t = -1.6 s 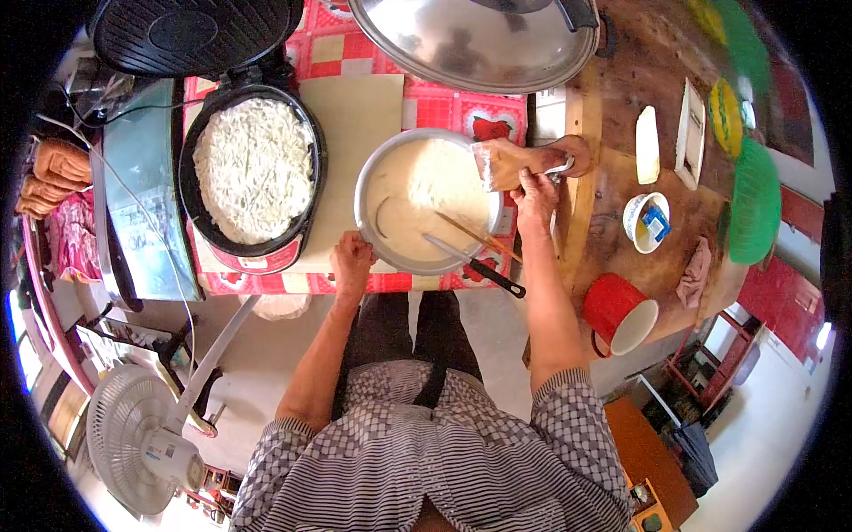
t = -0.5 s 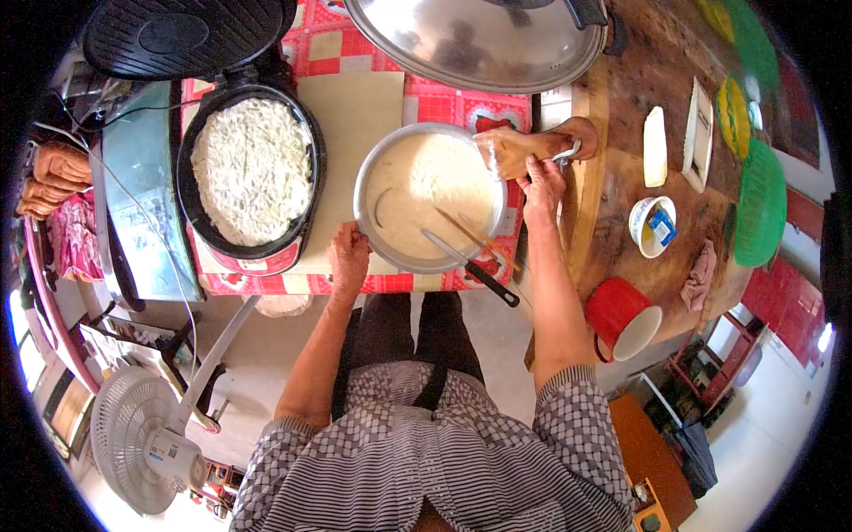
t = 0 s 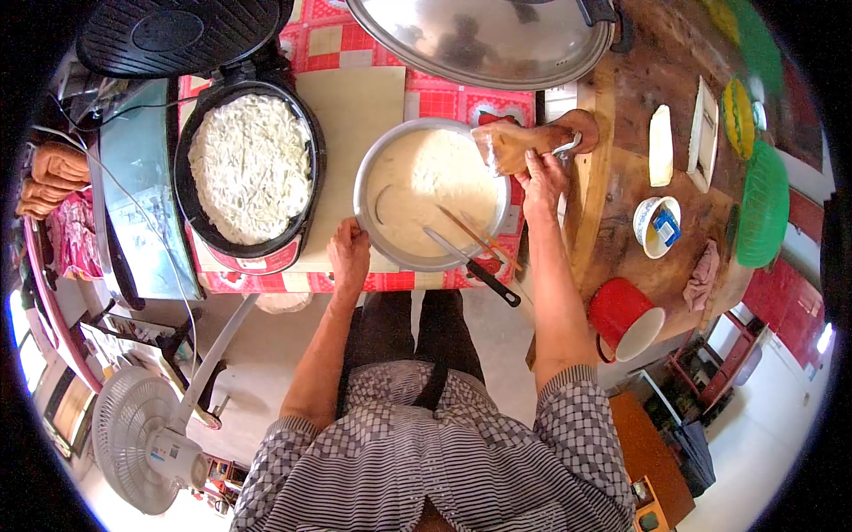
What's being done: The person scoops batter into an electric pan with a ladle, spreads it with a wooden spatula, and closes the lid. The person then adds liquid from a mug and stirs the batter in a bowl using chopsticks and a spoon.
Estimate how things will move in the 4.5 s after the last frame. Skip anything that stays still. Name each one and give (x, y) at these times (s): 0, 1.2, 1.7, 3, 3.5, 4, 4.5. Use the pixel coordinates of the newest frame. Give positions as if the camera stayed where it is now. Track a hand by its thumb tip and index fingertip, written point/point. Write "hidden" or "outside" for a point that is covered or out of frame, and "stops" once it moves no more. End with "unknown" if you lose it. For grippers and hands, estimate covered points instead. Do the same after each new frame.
wooden spatula: (516, 145) (497, 140) (468, 121) (493, 111) (556, 183) (554, 184) (572, 173)
metal batter bowl: (431, 194) (428, 192) (429, 191) (430, 194) (436, 189) (456, 180) (459, 180)
left hand: (359, 235)/(360, 228) (360, 228)/(360, 222) (361, 227)/(361, 221) (364, 228)/(367, 224) (360, 216)/(364, 212) (382, 202)/(387, 199) (382, 205)/(387, 201)
right hand: (529, 150)/(531, 145) (499, 153)/(506, 149) (476, 132)/(482, 133) (510, 114)/(520, 104) (573, 190)/(572, 188) (573, 191)/(571, 186) (579, 190)/(580, 186)

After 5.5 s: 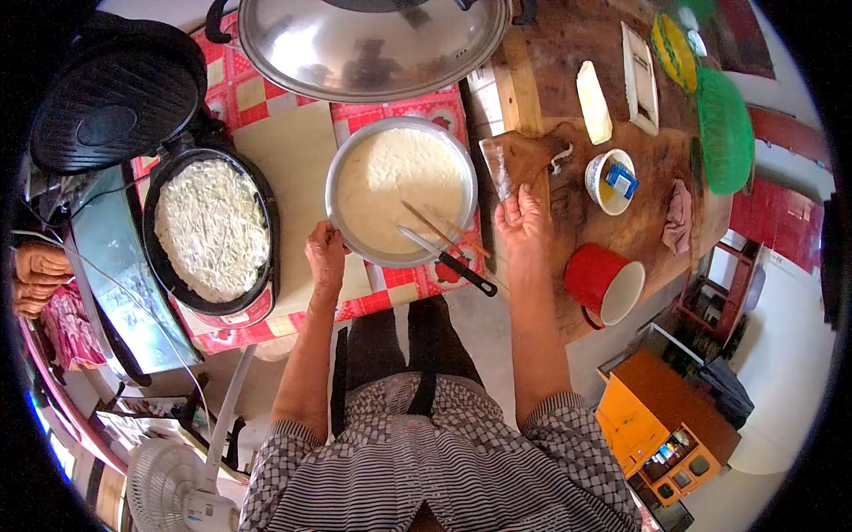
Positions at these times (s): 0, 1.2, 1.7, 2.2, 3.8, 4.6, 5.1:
pink and black electric pan lid: (115, 112) (115, 112) (115, 112) (115, 112) hidden (195, 237) (193, 241)
metal ladle with black handle: (441, 254) (441, 254) (441, 254) (441, 254) hidden (443, 259) (424, 267)
right hand: (525, 186)/(525, 187) (525, 186)/(536, 174) (549, 199)/(557, 189) (461, 277)/(460, 249) unknown

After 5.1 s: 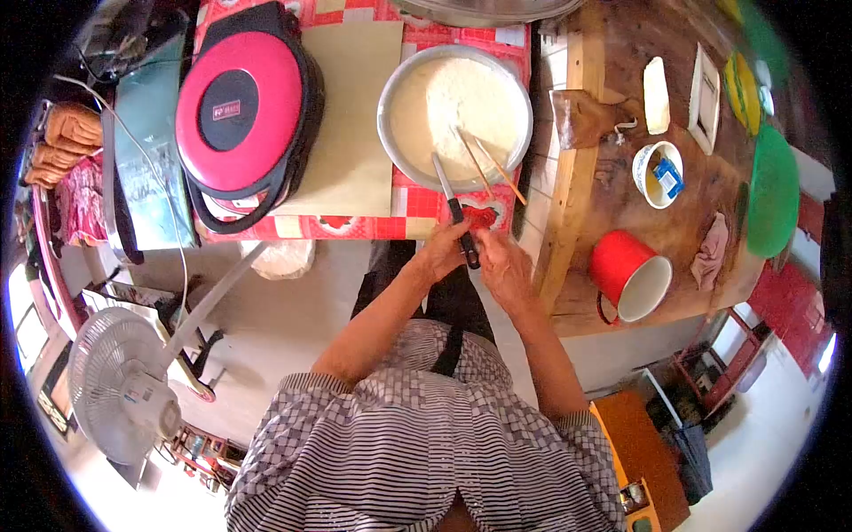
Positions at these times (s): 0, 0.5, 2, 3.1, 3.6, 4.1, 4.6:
pair of wooden chopsticks: (487, 166) (472, 156) (461, 175) (450, 178) (452, 188) (418, 195) (420, 185)
red enamel mug: (630, 274) (630, 274) (630, 274) (632, 263) (562, 196) (524, 148) (528, 140)
metal ladle with black handle: (451, 198) (436, 200) (441, 179) (450, 194) stops
left hand: (467, 222)/(475, 220) (443, 225)/(451, 227) (449, 197)/(459, 205) (417, 237)/(423, 243) (403, 243)/(413, 248) (375, 239)/(387, 240) (372, 233)/(386, 238)
right hand: (488, 245)/(487, 232) (495, 190)/(476, 179) (468, 234)/(465, 203) (615, 304)/(608, 295) (572, 267)/(574, 255) (531, 221)/(538, 218) (532, 211)/(540, 207)

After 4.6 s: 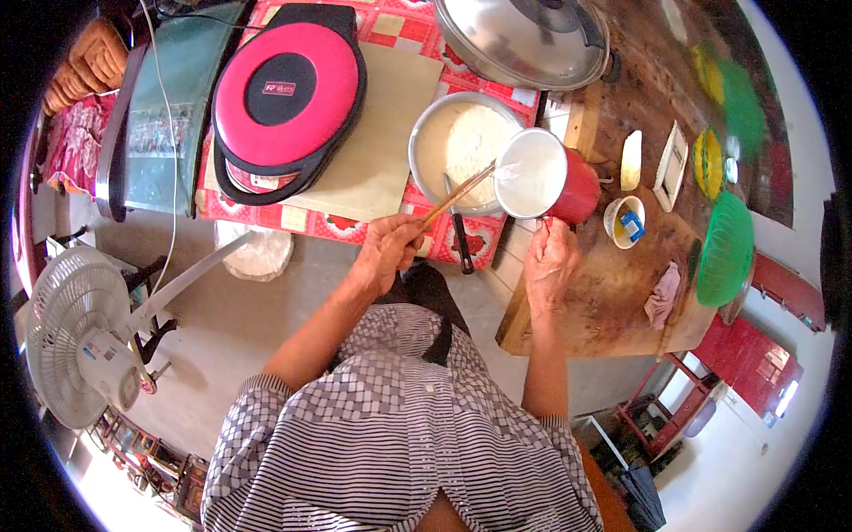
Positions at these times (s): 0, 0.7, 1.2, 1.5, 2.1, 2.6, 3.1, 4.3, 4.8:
pair of wooden chopsticks: (455, 196) (454, 197) (465, 189) (464, 199) (458, 196) (458, 182) (446, 207) (458, 176) (451, 196)
red enamel mug: (545, 177) (537, 184) (546, 182) (558, 178) (556, 175) (560, 173) (532, 181) (560, 175) (527, 178)
left hand: (416, 223)/(425, 230) (420, 223)/(427, 231) (424, 224)/(432, 235) (419, 228)/(428, 237) (409, 232)/(415, 235) (395, 227)/(405, 233) (419, 226)/(424, 230) (408, 226)/(406, 223) (438, 216)/(438, 212)
right hand: (542, 225)/(549, 223) (541, 234)/(546, 231) (549, 230)/(554, 226) (562, 226)/(566, 223) (561, 223)/(565, 219) (569, 226)/(573, 221) (539, 233)/(547, 230) (565, 227)/(571, 222) (540, 235)/(548, 231)

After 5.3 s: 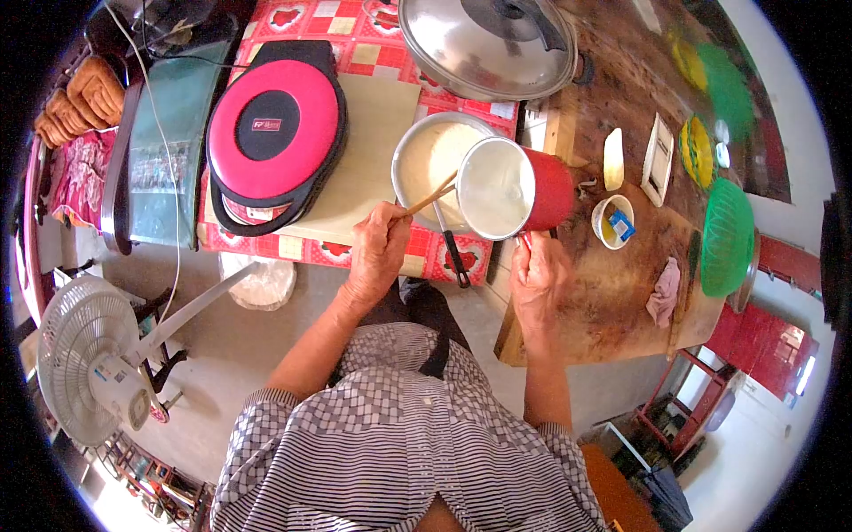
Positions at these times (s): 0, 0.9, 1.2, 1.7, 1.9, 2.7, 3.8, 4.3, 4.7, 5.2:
pair of wooden chopsticks: (430, 198) (436, 222) (443, 205) (466, 225) (471, 227) (564, 293) (632, 247) stops
red enamel mug: (513, 189) (522, 186) (583, 232) (596, 305) (601, 298) stops
metal ladle with black handle: (447, 231) (447, 231) (447, 231) (447, 231) (447, 231) (447, 231) (454, 225) (451, 214) (485, 229) (491, 232)
left hand: (405, 221)/(402, 215) (404, 240)/(416, 244) (399, 244)/(411, 248) (424, 268)/(426, 271) (430, 274)/(432, 276) (519, 332)/(521, 334) (469, 264)/(474, 264) (460, 270)/(466, 275) (373, 268)/(376, 271) (364, 273)/(367, 276)
right hand: (525, 243)/(531, 237) (534, 239)/(540, 233) (593, 282)/(589, 278) (589, 339)/(589, 331) (591, 335)/(589, 326) (530, 331)/(521, 320) (655, 278)/(655, 274) (461, 225)/(449, 227) (486, 252)/(488, 230) (489, 253)/(491, 233)

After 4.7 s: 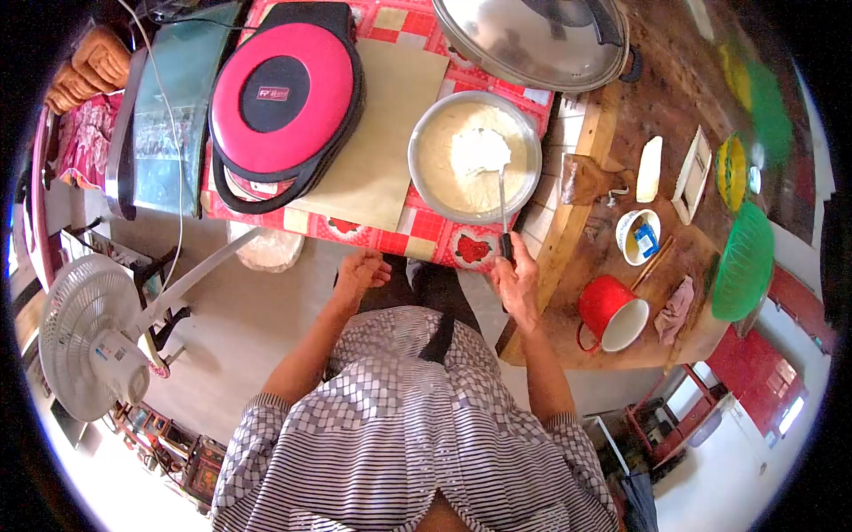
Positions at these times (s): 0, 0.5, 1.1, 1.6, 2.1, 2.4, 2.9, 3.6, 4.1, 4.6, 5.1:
metal ladle with black handle: (505, 229) (509, 229) (478, 227) (515, 186) (504, 237) (470, 233) (500, 236) (510, 232) (480, 243) (502, 248) (483, 225)
left hand: (379, 257)/(383, 259) (370, 261)/(373, 263) (361, 256)/(365, 258) (359, 259)/(363, 258) (365, 258)/(369, 258) (362, 258)/(366, 260) stops
right hand: (502, 257)/(507, 232) (505, 252)/(509, 232) (482, 252)/(475, 241) (514, 227)/(522, 199) (501, 262)/(499, 255) (475, 252)/(468, 248) (493, 267)/(504, 240) (508, 261)/(517, 240) (487, 265)/(479, 251) (493, 279)/(502, 253) (479, 255)/(492, 227)

